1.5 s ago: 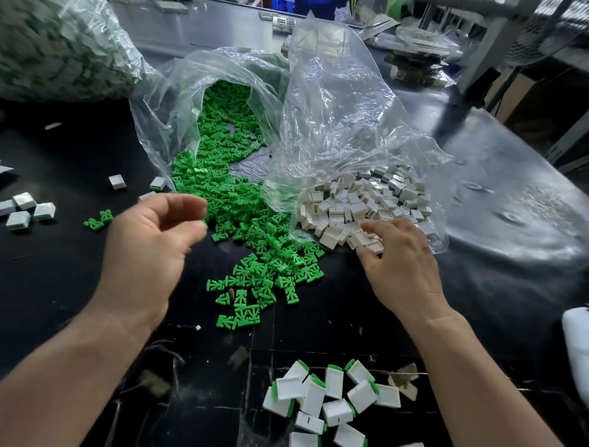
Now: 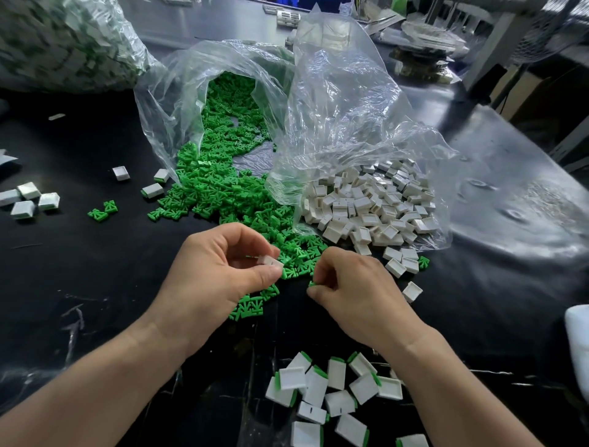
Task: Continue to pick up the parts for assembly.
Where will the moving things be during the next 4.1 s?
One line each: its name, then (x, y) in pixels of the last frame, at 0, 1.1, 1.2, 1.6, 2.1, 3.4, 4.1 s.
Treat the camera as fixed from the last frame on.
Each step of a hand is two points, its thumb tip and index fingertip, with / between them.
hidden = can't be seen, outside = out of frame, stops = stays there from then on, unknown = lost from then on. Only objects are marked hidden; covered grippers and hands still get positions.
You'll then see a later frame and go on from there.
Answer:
white plastic housing: (270, 263) (287, 266) (287, 266) (287, 265) (287, 266) (281, 261) (285, 265)
green plastic clip: (312, 284) (305, 256) (305, 256) (304, 257) (299, 260) (294, 268) (312, 252)
left hand: (285, 272)/(276, 259) (286, 269)/(292, 257) (286, 268)/(291, 258) (286, 269)/(291, 260) (285, 272)/(290, 261) (286, 270)/(285, 259) (293, 275)/(296, 270)
right hand: (301, 279)/(311, 276) (303, 254)/(307, 248) (302, 253)/(306, 250) (303, 253)/(305, 250) (297, 260)/(300, 256) (288, 270)/(305, 271) (306, 250)/(312, 245)

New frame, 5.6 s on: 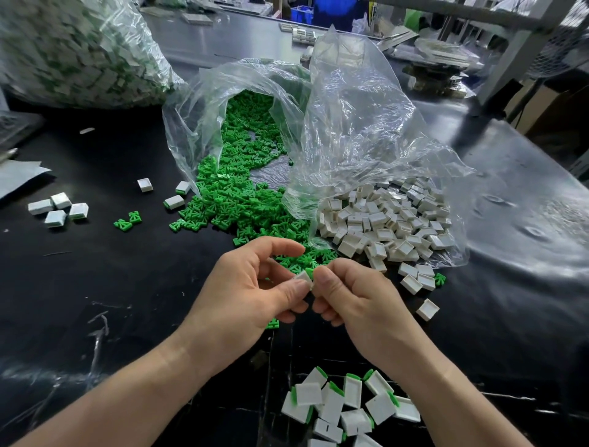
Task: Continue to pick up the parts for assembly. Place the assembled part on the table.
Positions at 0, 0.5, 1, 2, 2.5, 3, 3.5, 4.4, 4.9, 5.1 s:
white plastic housing: (302, 279) (303, 307) (310, 280) hidden hidden (311, 295) (310, 297) (308, 284) (306, 286) (316, 301)
green plastic clip: (310, 273) (315, 275) (321, 277) (312, 285) (311, 285) (312, 287) (312, 282) (312, 272) (302, 271) (313, 286)
left hand: (314, 284)/(312, 251) (316, 314)/(332, 263) (322, 293)/(327, 248) (326, 294)/(328, 236) (321, 291)/(325, 221) (313, 288)/(326, 237) (329, 297)/(318, 230) (309, 277)/(304, 225) (308, 288)/(306, 249) (323, 308)/(312, 261)
right hand: (309, 267)/(311, 297) (305, 302)/(329, 319) (326, 244)/(289, 317) (317, 260)/(280, 306) (316, 260)/(271, 299) (313, 263)/(292, 312) (308, 265)/(268, 293) (322, 247)/(293, 300) (306, 270)/(309, 287) (306, 297)/(316, 302)

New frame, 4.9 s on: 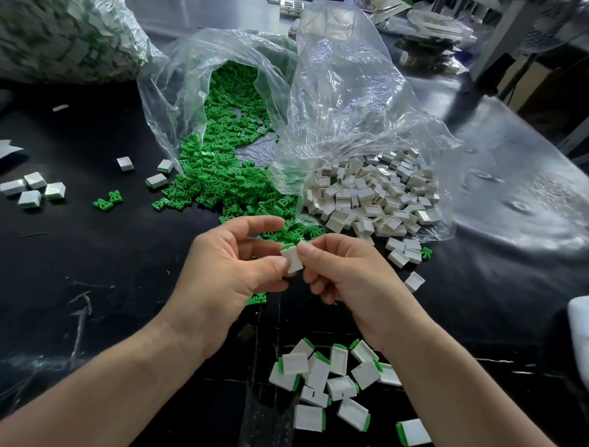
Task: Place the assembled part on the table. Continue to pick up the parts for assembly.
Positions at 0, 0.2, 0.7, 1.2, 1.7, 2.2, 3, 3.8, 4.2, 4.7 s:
white plastic housing: (292, 260) (302, 274) (312, 325) stops
green plastic clip: (288, 246) (298, 260) (309, 336) stops
white plastic housing: hidden hidden (369, 238) (304, 249) (286, 255) (288, 259) (288, 249) (284, 248) (291, 258) (291, 258)
green plastic clip: hidden hidden hidden hidden hidden (329, 261) (306, 244) (316, 247) (318, 241) (310, 248)
left hand: (294, 262)/(291, 223) (308, 280)/(297, 234) (269, 250)/(283, 237) (303, 258)/(302, 257) (292, 257)/(298, 248) (299, 269)/(303, 252) (292, 259)/(294, 251) (295, 257)/(291, 249) (304, 268)/(293, 259) (302, 266)/(295, 257)
right hand: (292, 244)/(294, 261) (290, 269)/(302, 275) (358, 233)/(372, 230) (295, 259)/(308, 257) (316, 255)/(308, 235) (323, 260)/(321, 252) (302, 253)/(308, 246) (301, 255)/(300, 245) (316, 238)/(318, 234) (312, 242)/(288, 242)

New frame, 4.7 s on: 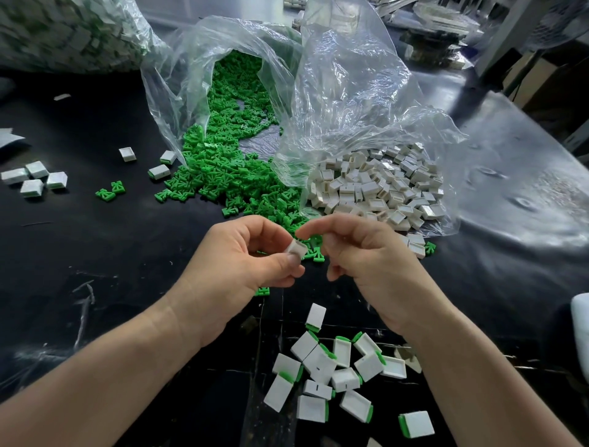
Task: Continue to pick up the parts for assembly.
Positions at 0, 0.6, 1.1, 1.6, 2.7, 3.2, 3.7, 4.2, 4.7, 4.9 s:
white plastic housing: (295, 250) (294, 249) (295, 249) (295, 247) (298, 248) (295, 260) (297, 261) (300, 261) (347, 355) (347, 355)
green plastic clip: (315, 240) (306, 240) (302, 247) hidden (299, 244) hidden hidden hidden hidden (348, 339)
left hand: (306, 258)/(300, 249) (305, 259)/(299, 251) (305, 255)/(301, 247) (309, 260)/(305, 220) (300, 249)/(313, 226) (299, 257)/(306, 213) (294, 256)/(306, 213) (305, 266)/(306, 211) (364, 337)/(359, 310) (338, 281)/(335, 282)
right hand: (316, 235)/(293, 234) (304, 241)/(308, 239) (297, 245)/(302, 265) (293, 252)/(303, 274) (305, 226)/(280, 266) (296, 229)/(271, 264) (289, 233)/(258, 243) (293, 226)/(282, 267) (356, 213)/(359, 197) (364, 229)/(368, 201)

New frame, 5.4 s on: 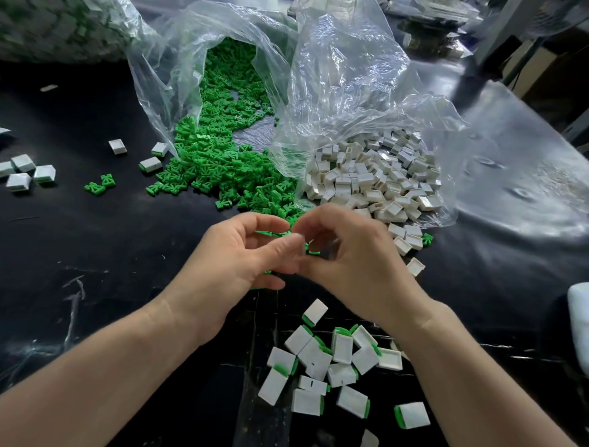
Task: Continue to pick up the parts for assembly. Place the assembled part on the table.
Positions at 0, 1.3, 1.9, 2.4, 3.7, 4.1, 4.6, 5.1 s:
green plastic clip: hidden (305, 233) (294, 241) (296, 234) (307, 232) (304, 237) hidden hidden
left hand: (303, 242)/(298, 229) (297, 247)/(282, 233) (297, 243)/(290, 241) (299, 243)/(297, 233) (304, 246)/(308, 203) (305, 250)/(308, 202) (313, 246)/(308, 193) (304, 249)/(309, 195)
right hand: (281, 262)/(287, 235) (306, 219)/(296, 228) (290, 236)/(286, 240) (292, 226)/(296, 247) (312, 200)/(281, 265) (304, 203)/(286, 261) (295, 205)/(237, 226) (299, 210)/(238, 226)

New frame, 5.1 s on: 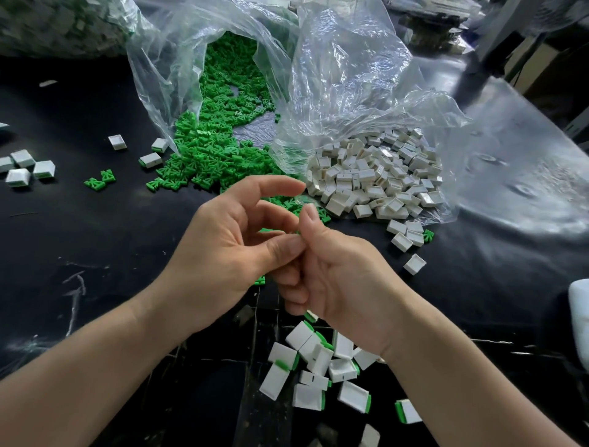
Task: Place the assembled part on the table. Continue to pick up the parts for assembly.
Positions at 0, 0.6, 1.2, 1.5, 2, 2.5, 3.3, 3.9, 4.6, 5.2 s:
white plastic housing: hidden hidden (291, 252) (291, 251) (291, 250) (292, 248) (340, 371) stops
green plastic clip: hidden (296, 230) hidden hidden hidden (300, 234) (327, 361) stops
white plastic housing: hidden hidden hidden hidden hidden hidden (312, 220) (271, 237) (282, 233) (284, 239)
green plastic clip: hidden hidden hidden hidden hidden hidden hidden (306, 238) (307, 221) (299, 231)
left hand: (305, 245)/(311, 190) (303, 241)/(300, 180) (290, 249)/(295, 201) (285, 255)/(291, 199) (284, 261)/(294, 203) (293, 241)/(287, 195) (302, 251)/(296, 209) (274, 233)/(277, 208) (294, 238)/(286, 215) (295, 246)/(289, 222)
right hand: (301, 205)/(240, 221) (289, 202)/(245, 223) (292, 224)/(262, 265) (280, 224)/(244, 243) (277, 227)/(251, 251) (325, 193)/(298, 265) (306, 219)/(309, 222) (297, 241)/(292, 217) (307, 223)/(305, 218) (290, 238)/(293, 218)

